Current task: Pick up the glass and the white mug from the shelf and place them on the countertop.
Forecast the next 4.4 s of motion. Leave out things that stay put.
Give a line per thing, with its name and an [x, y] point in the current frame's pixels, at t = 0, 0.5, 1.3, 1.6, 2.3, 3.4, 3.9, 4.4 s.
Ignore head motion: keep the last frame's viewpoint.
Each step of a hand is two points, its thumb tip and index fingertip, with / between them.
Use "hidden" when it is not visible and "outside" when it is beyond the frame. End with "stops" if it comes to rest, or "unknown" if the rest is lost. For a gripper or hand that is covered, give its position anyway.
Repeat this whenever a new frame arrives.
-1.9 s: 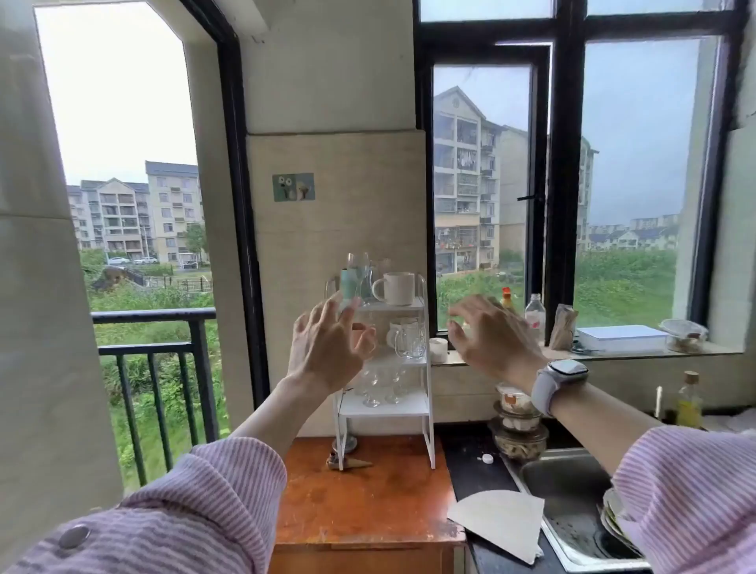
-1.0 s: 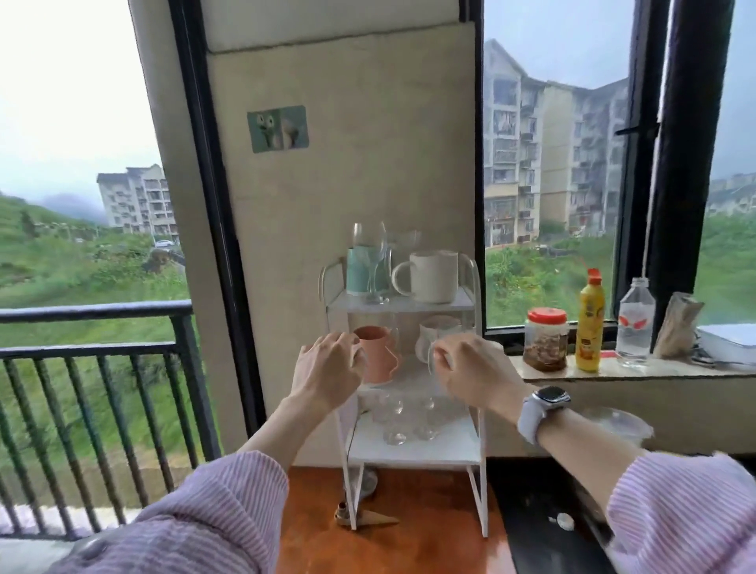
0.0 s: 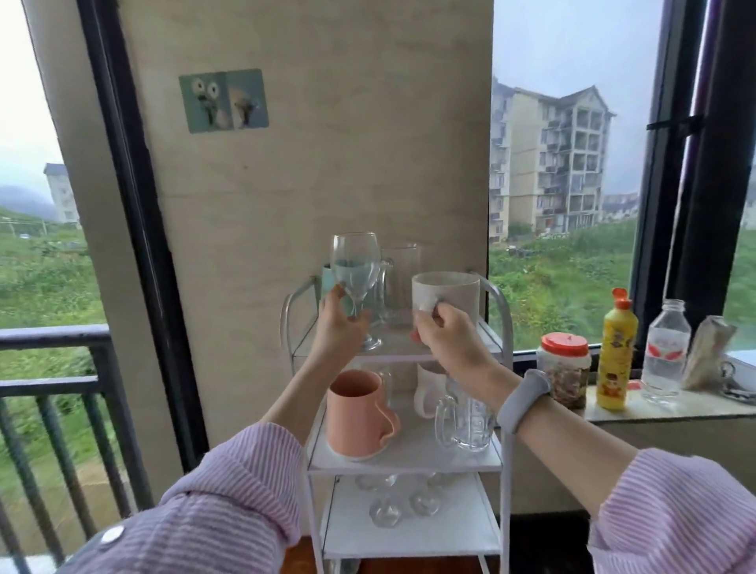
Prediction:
stemmed wine glass: [357, 282] [354, 291] [504, 555] outside hidden hidden hidden hidden
white mug with small print: [445, 304] [447, 311] outside outside hidden hidden hidden hidden
left hand: [368, 307]/[350, 282] [376, 297]/[358, 287] [524, 562]/[499, 529] outside unknown
right hand: [417, 309]/[410, 324] [443, 296]/[441, 322] outside outside unknown

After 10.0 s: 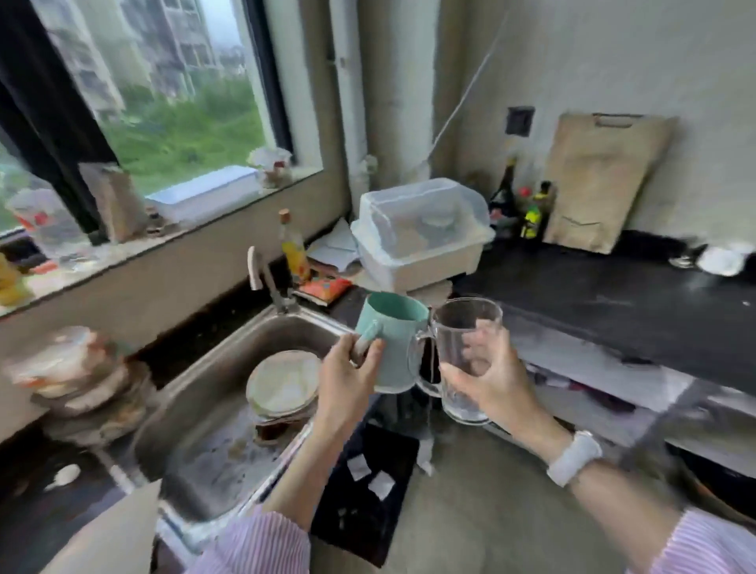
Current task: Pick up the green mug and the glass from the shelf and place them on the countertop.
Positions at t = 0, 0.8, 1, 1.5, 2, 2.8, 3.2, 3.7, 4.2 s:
green mug: [391, 342] [681, 263] [716, 261] outside outside outside outside outside hidden
tall clear glass mug: [467, 360] [742, 289] outside outside outside outside outside outside hidden
left hand: [371, 339]/[364, 358] [668, 269]/[654, 280] [700, 268]/[685, 279] outside outside outside outside [697, 285]/[687, 278] [525, 328]/[507, 323]
right hand: [429, 368]/[459, 327] [706, 300]/[751, 297] [743, 300]/outside outside outside outside outside [745, 287]/[739, 284] [559, 309]/[543, 306]

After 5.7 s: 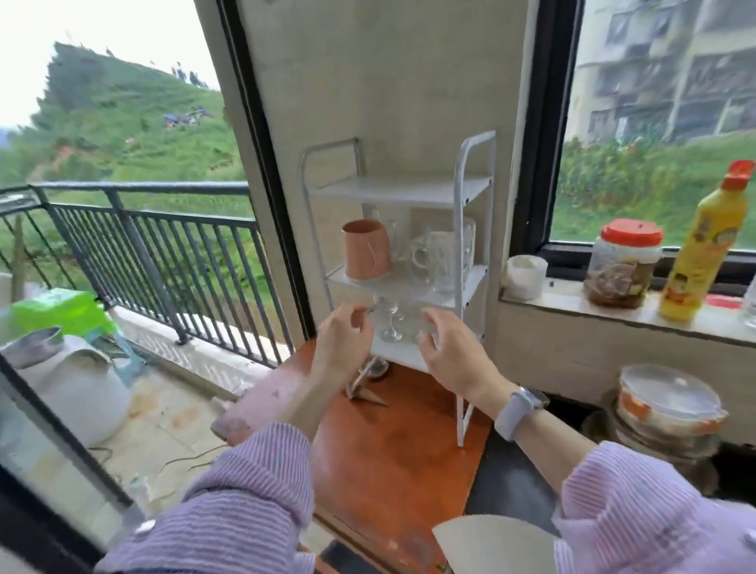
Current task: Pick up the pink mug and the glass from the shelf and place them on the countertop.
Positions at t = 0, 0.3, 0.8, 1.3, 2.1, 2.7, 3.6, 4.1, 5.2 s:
pink mug: [366, 249] [366, 249] [362, 246] [352, 260] outside hidden hidden hidden hidden
square-patterned glass mug: [445, 258] [445, 258] [445, 249] [421, 271] outside hidden hidden hidden hidden
left hand: [367, 315]/[367, 307] [371, 262]/[370, 257] [381, 248]/[380, 258] [355, 262]/[345, 277] outside unknown
right hand: [420, 328]/[421, 305] [406, 271]/[415, 250] [408, 250]/[404, 274] [403, 269]/[410, 300] outside unknown

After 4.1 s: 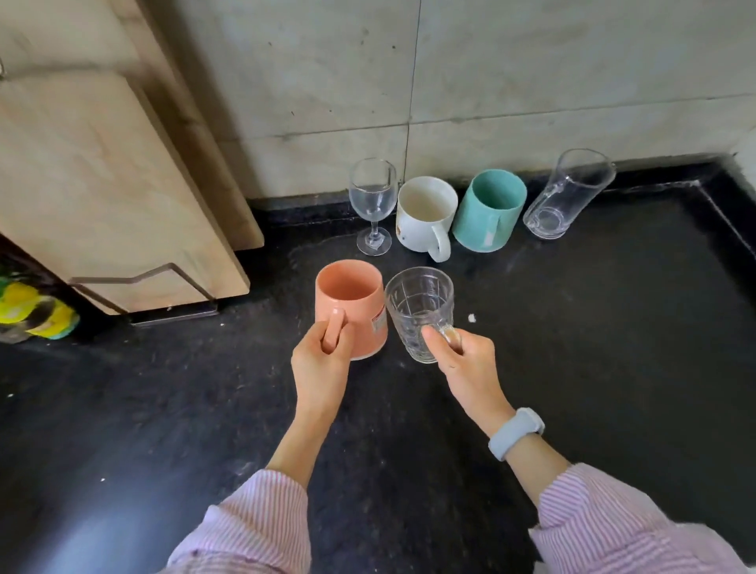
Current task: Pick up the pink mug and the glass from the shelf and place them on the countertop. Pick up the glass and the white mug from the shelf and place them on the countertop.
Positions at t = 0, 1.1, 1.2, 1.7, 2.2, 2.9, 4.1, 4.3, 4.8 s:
pink mug: [351, 308] [327, 258] stops
square-patterned glass mug: [421, 312] [393, 253] stops
left hand: [345, 324]/[349, 343] [332, 280]/[309, 277] [334, 282]/[309, 275] [116, 365]/[89, 332] unknown
right hand: [426, 328]/[451, 368] [391, 289]/[402, 283] [397, 290]/[414, 272] [200, 340]/[200, 310] unknown

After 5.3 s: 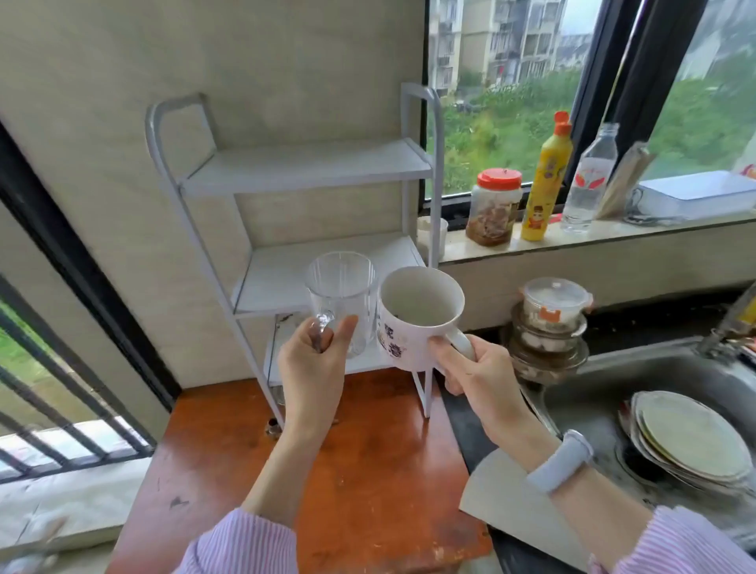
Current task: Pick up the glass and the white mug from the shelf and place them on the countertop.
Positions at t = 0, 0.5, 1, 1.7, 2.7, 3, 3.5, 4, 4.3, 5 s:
ribbed glass mug: [341, 301] outside outside hidden hidden hidden hidden hidden hidden hidden
white mug with dark print: [419, 318] outside hidden hidden hidden hidden hidden hidden hidden hidden
left hand: [352, 315]/[323, 358] outside outside unknown
right hand: [431, 335]/[447, 368] outside unknown

